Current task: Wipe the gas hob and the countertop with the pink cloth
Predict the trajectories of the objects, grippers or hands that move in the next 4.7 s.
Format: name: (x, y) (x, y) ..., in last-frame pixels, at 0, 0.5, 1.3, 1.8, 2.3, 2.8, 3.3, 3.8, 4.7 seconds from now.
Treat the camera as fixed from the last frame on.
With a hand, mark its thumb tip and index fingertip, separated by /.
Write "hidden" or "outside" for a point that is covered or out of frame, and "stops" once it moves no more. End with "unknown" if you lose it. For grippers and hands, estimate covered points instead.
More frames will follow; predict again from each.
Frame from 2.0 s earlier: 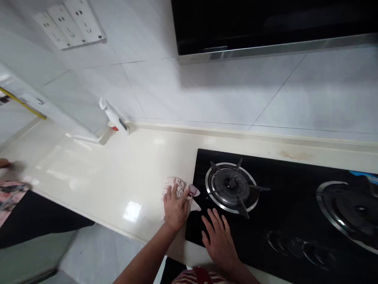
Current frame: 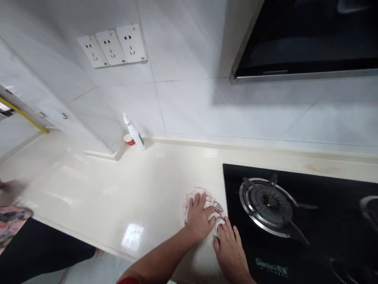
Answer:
pink cloth: (203, 208) (189, 163) (135, 233) (179, 221) (110, 237) (163, 257) (159, 216) (214, 241) (163, 252)
left hand: (215, 219)/(215, 209) (196, 165)/(195, 160) (135, 235)/(137, 224) (190, 230)/(188, 214) (110, 236)/(108, 229) (167, 267)/(166, 252) (159, 217)/(159, 207) (230, 270)/(230, 249) (163, 263)/(167, 247)
right hand: (216, 238)/(215, 225) (216, 238)/(215, 220) (216, 242)/(218, 222) (214, 246)/(217, 223) (214, 245)/(218, 224) (214, 243)/(218, 224) (223, 243)/(220, 230) (240, 239)/(234, 224) (236, 239)/(228, 231)

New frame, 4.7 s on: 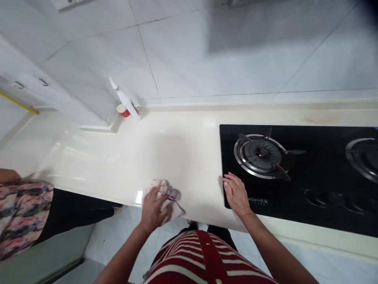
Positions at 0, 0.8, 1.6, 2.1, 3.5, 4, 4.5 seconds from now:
pink cloth: (164, 200) (195, 201) (204, 175) (248, 199) (303, 205) (237, 220) (318, 166)
left hand: (165, 206)/(168, 196) (208, 216)/(205, 206) (178, 194)/(182, 185) (182, 194)/(183, 186) stops
right hand: (225, 184)/(220, 180) (224, 186)/(219, 180) (198, 191)/(194, 178) (238, 211)/(239, 198) (293, 202)/(303, 189) (239, 226)/(239, 211) (327, 156)/(339, 153)

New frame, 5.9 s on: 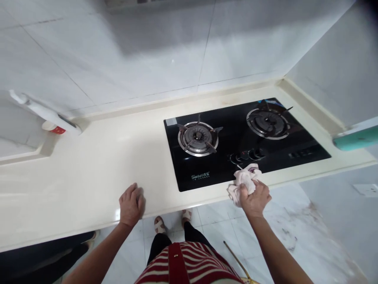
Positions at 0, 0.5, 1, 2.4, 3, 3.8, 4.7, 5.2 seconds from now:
pink cloth: (245, 182) (159, 200) (149, 206) (155, 205) (81, 228) (149, 206) (156, 203) (202, 195)
left hand: (140, 197)/(140, 190) (141, 205)/(139, 193) (156, 227)/(156, 200) (162, 217)/(167, 208) (85, 236)/(89, 225) (155, 218)/(158, 208) (139, 202)/(142, 196) (143, 201)/(145, 193)
right hand: (241, 185)/(250, 179) (153, 209)/(160, 197) (159, 225)/(157, 200) (173, 213)/(164, 194) (170, 213)/(163, 195) (169, 213)/(163, 193) (150, 221)/(149, 203) (205, 207)/(203, 197)

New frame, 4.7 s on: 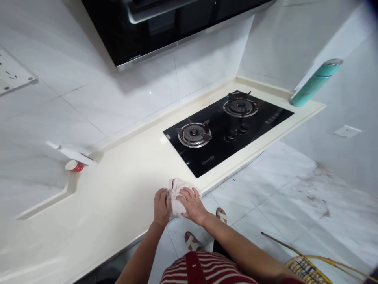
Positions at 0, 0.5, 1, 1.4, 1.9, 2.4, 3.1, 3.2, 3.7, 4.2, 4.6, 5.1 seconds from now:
pink cloth: (182, 196) (217, 176) (250, 156) (201, 189) (214, 179) (267, 139) (254, 148) (252, 149) (296, 118) (274, 105) (250, 137) (260, 128)
left hand: (168, 197)/(168, 192) (171, 197)/(170, 190) (171, 196)/(170, 190) (171, 196)/(170, 190) (197, 175)/(194, 170) (217, 169)/(212, 162) (236, 163)/(229, 154) (236, 163)/(229, 154) (236, 163)/(229, 154) (236, 163)/(229, 155) (238, 166)/(230, 156) (241, 167)/(230, 156)
right hand: (182, 215)/(176, 197) (224, 186)/(218, 177) (254, 164)/(248, 157) (204, 194)/(197, 191) (221, 185)/(214, 180) (275, 147)/(268, 141) (262, 157)/(253, 148) (260, 157)/(252, 150) (305, 122)/(295, 116) (271, 108)/(270, 104) (254, 141)/(249, 136) (258, 133)/(256, 128)

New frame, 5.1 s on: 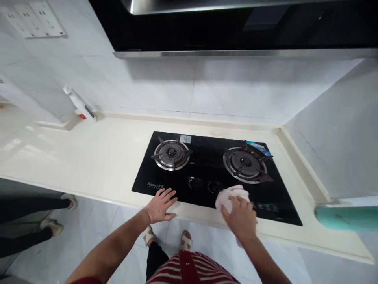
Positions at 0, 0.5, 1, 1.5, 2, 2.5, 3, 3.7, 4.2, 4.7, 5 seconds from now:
pink cloth: (233, 202) (186, 200) (207, 210) (205, 206) (219, 210) (178, 196) (163, 190) (157, 195) (151, 186) (137, 186) (148, 194)
left hand: (174, 216)/(177, 199) (174, 217)/(176, 196) (175, 220)/(176, 196) (175, 219)/(175, 196) (176, 219)/(175, 197) (161, 211)/(162, 196) (114, 197)/(117, 188) (109, 195)/(112, 185) (107, 192)/(111, 184) stops
right hand: (224, 204)/(229, 198) (183, 205)/(184, 195) (202, 219)/(202, 209) (206, 218)/(206, 209) (213, 215)/(217, 208) (174, 206)/(174, 197) (156, 196)/(160, 188) (152, 204)/(156, 196) (144, 179)/(148, 173) (131, 188)/(134, 181) (143, 195)/(144, 187)

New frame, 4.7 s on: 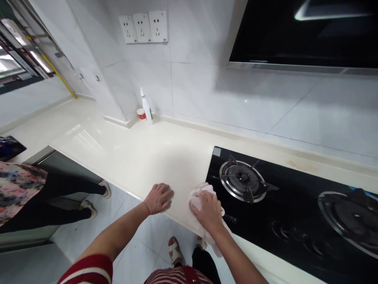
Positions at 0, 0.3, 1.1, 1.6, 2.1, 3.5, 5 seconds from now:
pink cloth: (204, 205) (216, 219) (186, 195) (197, 191) (170, 174) (204, 229) (183, 198)
left hand: (170, 202)/(174, 193) (170, 202)/(174, 193) (171, 203)/(172, 196) (171, 203)/(172, 193) (170, 204)/(172, 191) (169, 199)/(170, 192) (193, 212)/(190, 196)
right hand: (197, 206)/(199, 197) (210, 219)/(210, 209) (178, 188)/(181, 178) (193, 185)/(193, 175) (164, 173)/(164, 165) (214, 248)/(206, 237) (200, 195)/(199, 187)

